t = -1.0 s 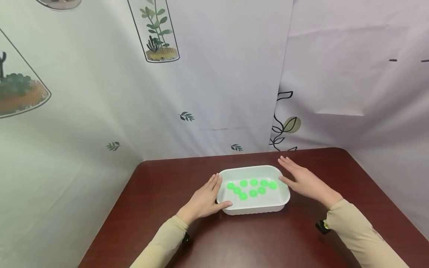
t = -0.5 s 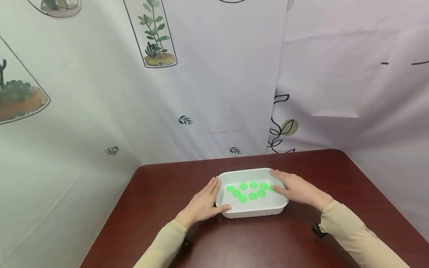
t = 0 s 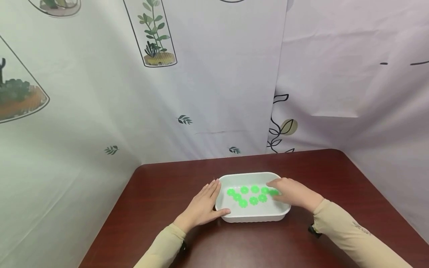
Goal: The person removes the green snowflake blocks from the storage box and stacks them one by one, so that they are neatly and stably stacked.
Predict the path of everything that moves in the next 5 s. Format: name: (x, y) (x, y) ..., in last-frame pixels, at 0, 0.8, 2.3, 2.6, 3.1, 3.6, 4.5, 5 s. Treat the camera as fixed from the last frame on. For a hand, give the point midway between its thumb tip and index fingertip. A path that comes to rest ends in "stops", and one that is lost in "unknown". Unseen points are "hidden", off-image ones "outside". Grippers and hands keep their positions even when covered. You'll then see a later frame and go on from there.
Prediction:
green snowflake block: (274, 193) hidden (262, 199) (264, 203) (258, 196) (268, 173) (300, 177) (302, 176)
right hand: (269, 194) (273, 198) (262, 203) (261, 203) (256, 194) (268, 171) (302, 177) (305, 176)

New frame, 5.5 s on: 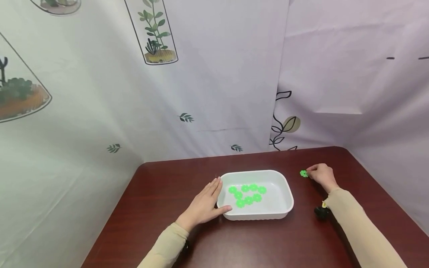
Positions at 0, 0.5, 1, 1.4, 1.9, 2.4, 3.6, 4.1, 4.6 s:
green snowflake block: (261, 190) (261, 190) (261, 190) (261, 190) (261, 190) (260, 192) (257, 194) (256, 185) (274, 161)
right hand: (308, 174) (305, 172) (275, 161) (256, 172) (259, 186) (260, 195) (257, 196) (257, 186) (274, 161)

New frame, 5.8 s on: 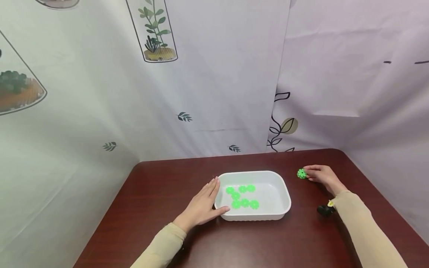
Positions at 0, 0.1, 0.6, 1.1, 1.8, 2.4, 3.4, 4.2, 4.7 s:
right hand: (304, 171) (303, 171) (304, 173) (304, 174) (304, 174) (303, 173) (279, 157) (246, 176) (247, 187)

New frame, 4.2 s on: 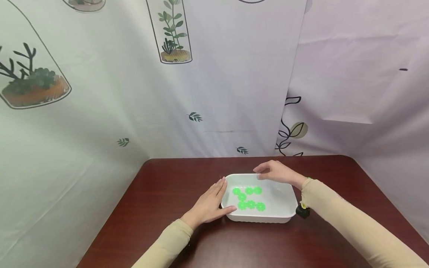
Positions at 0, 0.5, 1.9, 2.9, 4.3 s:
green snowflake block: (257, 191) (257, 191) (261, 196) (258, 201) (267, 156)
right hand: (254, 177) (254, 188) (262, 199) (257, 202) (267, 157)

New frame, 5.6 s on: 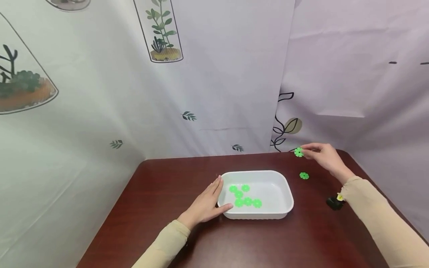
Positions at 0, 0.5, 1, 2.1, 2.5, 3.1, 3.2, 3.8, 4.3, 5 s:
green snowflake block: (299, 152) (303, 163) (304, 172) (305, 174) stops
right hand: (300, 150) (305, 161) (307, 171) (307, 174) (306, 175) (306, 175) (306, 175) (306, 173) (292, 158) (258, 186)

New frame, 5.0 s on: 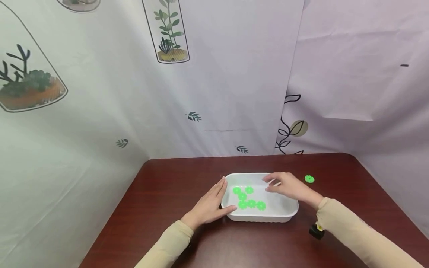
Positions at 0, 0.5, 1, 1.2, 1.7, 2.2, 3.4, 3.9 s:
green snowflake block: (261, 206) (261, 206) (261, 207) (261, 208) (260, 209) (260, 210) (270, 179) (289, 164)
right hand: (263, 188) (260, 209) (258, 213) (258, 213) (259, 214) (259, 214) (270, 179) (291, 163)

